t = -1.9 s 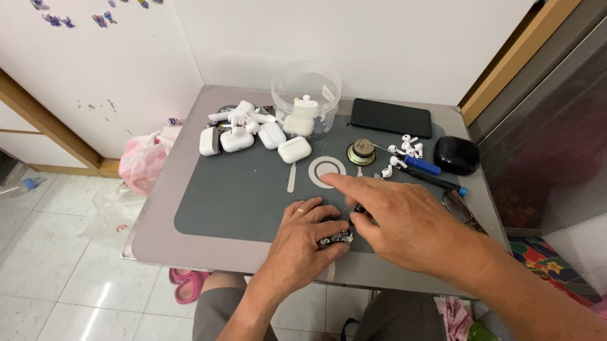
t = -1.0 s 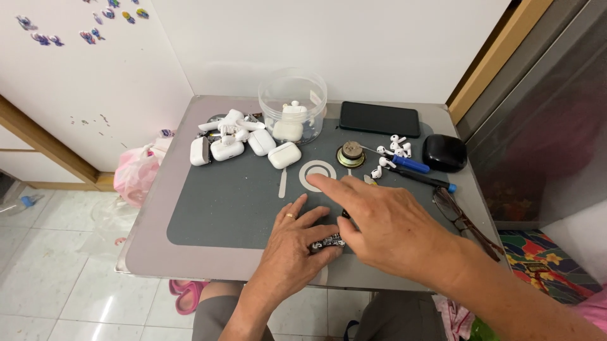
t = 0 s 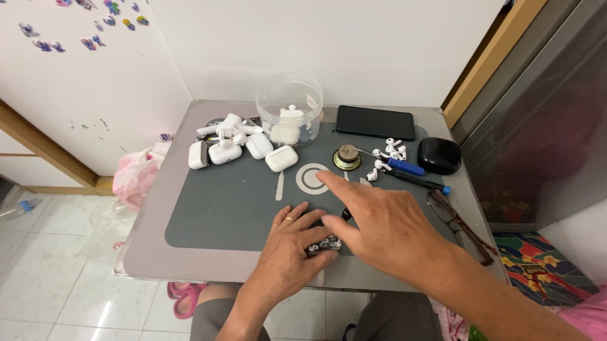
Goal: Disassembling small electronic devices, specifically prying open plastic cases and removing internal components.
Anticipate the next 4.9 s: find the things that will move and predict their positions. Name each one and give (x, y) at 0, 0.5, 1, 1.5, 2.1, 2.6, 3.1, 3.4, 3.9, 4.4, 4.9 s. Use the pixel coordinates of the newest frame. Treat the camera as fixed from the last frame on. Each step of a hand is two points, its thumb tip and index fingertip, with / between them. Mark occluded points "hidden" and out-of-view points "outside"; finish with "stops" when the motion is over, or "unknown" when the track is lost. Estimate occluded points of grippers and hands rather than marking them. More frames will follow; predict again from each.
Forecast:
black precision screwdriver: (347, 214) (351, 214) (366, 209) (417, 199) (438, 225) (443, 220) (449, 215) (442, 216) (404, 240) (393, 228) (388, 231)
white case insert with electronics: (324, 245) (324, 245) (322, 243) (325, 244) (325, 244) (325, 244) (321, 244) (326, 243) (321, 222) (325, 234) (326, 228)
left hand: (332, 254)/(339, 241) (333, 255)/(339, 232) (340, 254)/(337, 228) (330, 212)/(332, 206) (356, 149)/(356, 138) (300, 203)/(302, 189) (324, 252)/(321, 232) (328, 245)/(326, 242) (314, 230)/(318, 216) (268, 209)/(276, 199) (327, 245)/(317, 258)
right hand: (330, 218)/(321, 174) (334, 228)/(324, 173) (365, 215)/(342, 167) (411, 198)/(413, 157) (445, 221)/(447, 201) (448, 220)/(456, 201) (454, 229)/(451, 206) (447, 229)/(439, 209) (381, 243)/(383, 251) (373, 220)/(364, 204) (368, 227)/(359, 211)

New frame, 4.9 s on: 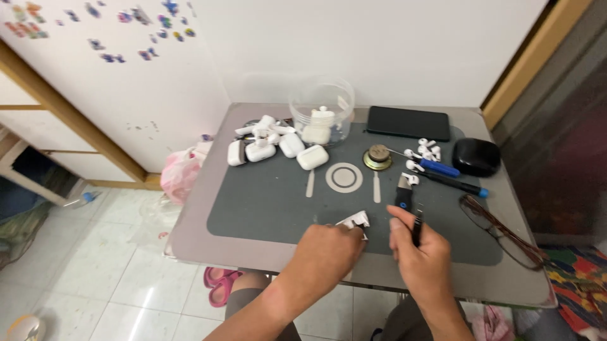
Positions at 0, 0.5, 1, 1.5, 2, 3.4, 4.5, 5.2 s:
black precision screwdriver: (417, 228) (424, 230) (362, 225) (362, 226) (367, 232) (376, 226) (390, 216) (392, 211)
white case insert with electronics: (354, 223) (351, 223) (341, 229) (340, 229) (350, 232) (354, 226) (275, 165) (269, 158)
left hand: (355, 240)/(345, 251) (326, 250)/(332, 245) (307, 212)/(301, 220) (334, 228)/(312, 241) (344, 235)/(345, 231) (238, 124)/(243, 134) (273, 183)/(260, 167) unknown
right hand: (396, 223)/(388, 208) (400, 225)/(394, 209) (356, 228)/(354, 213) (351, 227)/(352, 214) (358, 239)/(354, 206) (364, 231)/(368, 218) (381, 220)/(376, 200) (382, 216)/(379, 195)

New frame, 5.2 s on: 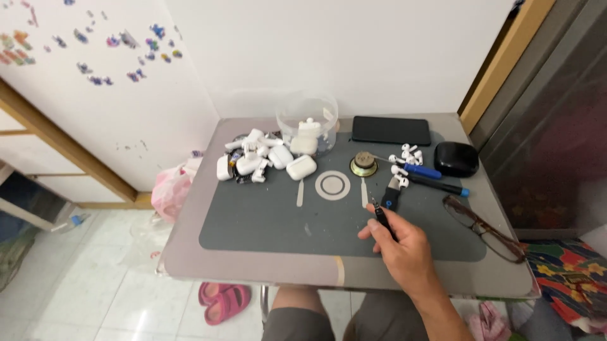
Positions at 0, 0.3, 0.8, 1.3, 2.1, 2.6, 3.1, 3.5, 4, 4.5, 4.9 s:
black precision screwdriver: (382, 218) (378, 220) (397, 226) (374, 239) (396, 234) (418, 240) (381, 203) (410, 226) (362, 265) (349, 263) (348, 263)
black pry tool with metal blade: (391, 196) (391, 196) (391, 196) (391, 196) (391, 196) (391, 196) (386, 209) (406, 226) (337, 253) (333, 261) (335, 259)
white earbud charging case body: (302, 168) (302, 168) (310, 167) (343, 235) (351, 246) (324, 232) (306, 237) (309, 236) (307, 240) (308, 239) (316, 234)
white charging case lid: hidden hidden hidden hidden (366, 237) (341, 236) (318, 237) (323, 234) (322, 237) (322, 235) (326, 231)
right hand: (373, 224)/(370, 204) (370, 224)/(363, 209) (376, 226)/(371, 227) (355, 243)/(357, 224) (376, 233)/(369, 211) (404, 230)/(402, 218) (375, 207)/(398, 185) (403, 232)/(408, 216) (341, 263)/(351, 291) (337, 269)/(356, 300) (336, 267)/(352, 297)

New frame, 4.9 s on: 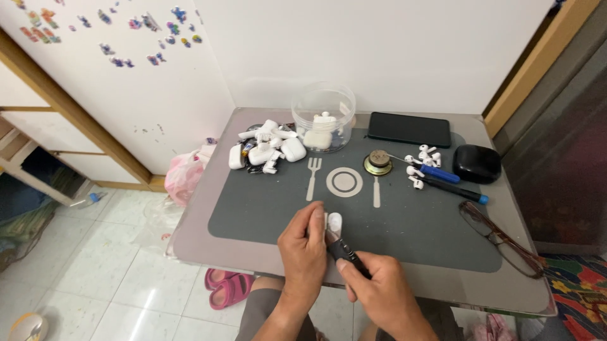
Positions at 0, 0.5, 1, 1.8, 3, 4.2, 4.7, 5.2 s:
black precision screwdriver: (354, 260) (387, 252) (367, 248) (419, 222) (437, 220) (451, 201) (413, 226) (367, 279)
black pry tool with metal blade: (341, 254) (365, 248) (364, 244) (401, 217) (408, 229) (408, 229) (400, 230) (354, 259)
white earbud charging case body: (323, 227) (332, 235) (332, 226) (292, 208) (271, 175) stops
white charging case lid: (334, 225) (350, 222) (345, 210) (344, 211) (344, 211) (365, 211) (330, 236) (322, 235)
left hand: (316, 212)/(322, 205) (343, 213)/(328, 241) (340, 206)/(323, 238) (292, 195)/(302, 187) (247, 168)/(249, 162) (355, 220)/(362, 205) (325, 201)/(339, 216) (305, 203)/(333, 213)
right hand: (342, 262)/(356, 294) (365, 260)/(388, 288) (360, 255)/(368, 277) (405, 219)/(416, 211) (424, 217)/(428, 209) (448, 220)/(452, 204) (398, 239)/(413, 237) (355, 278)/(362, 253)

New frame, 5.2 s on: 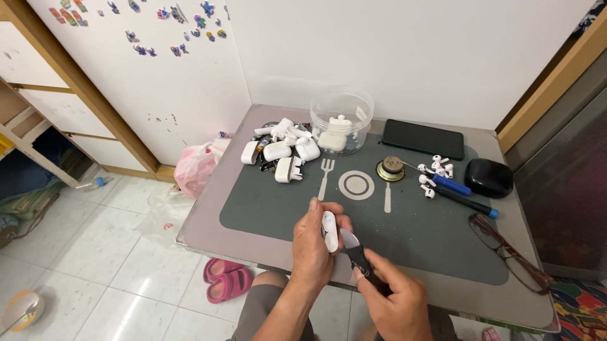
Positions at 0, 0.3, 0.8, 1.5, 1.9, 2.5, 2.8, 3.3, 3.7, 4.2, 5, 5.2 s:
black precision screwdriver: (370, 278) (371, 281) (368, 282) (375, 266) (367, 270) (339, 281) (343, 279) (375, 289) (350, 287) stops
left hand: (316, 199)/(342, 212) (320, 201)/(345, 214) (321, 202)/(346, 214) (351, 215)/(358, 232) (334, 206)/(351, 226) (318, 207)/(339, 225) (333, 213)/(348, 226) (316, 200)/(342, 216) (316, 202)/(343, 219) (318, 203)/(344, 219) stops

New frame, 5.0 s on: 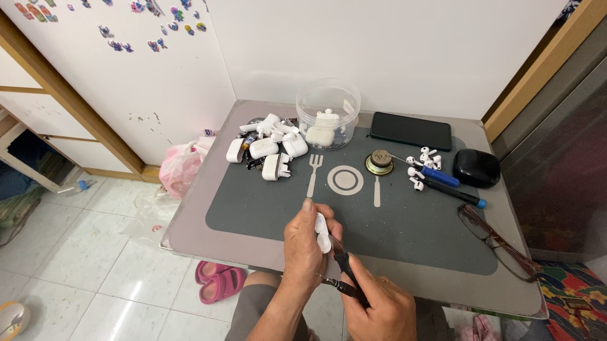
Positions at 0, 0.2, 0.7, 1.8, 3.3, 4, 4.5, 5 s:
black precision screwdriver: (342, 286) (341, 285) (344, 281) (332, 284) (383, 278) (405, 261) (424, 240) (430, 234)
black pry tool with metal blade: (345, 265) (345, 265) (348, 259) (340, 262) (374, 254) (376, 260) (412, 227) (423, 226)
white charging case lid: (322, 233) (322, 233) hidden (320, 233) (362, 229) (362, 232) (370, 200) (364, 218)
left hand: (308, 200)/(333, 216) (309, 202)/(333, 218) (330, 212)/(341, 237) (304, 201)/(329, 227) (353, 196)/(366, 228) (360, 195)/(377, 232) (386, 194)/(378, 187) (364, 197)/(379, 188)
right hand: (348, 276)/(352, 257) (350, 276)/(354, 258) (356, 282)/(357, 253) (344, 280)/(347, 257) (375, 269)/(384, 256) (384, 258)/(372, 267) (414, 236)/(412, 228) (421, 233)/(422, 214)

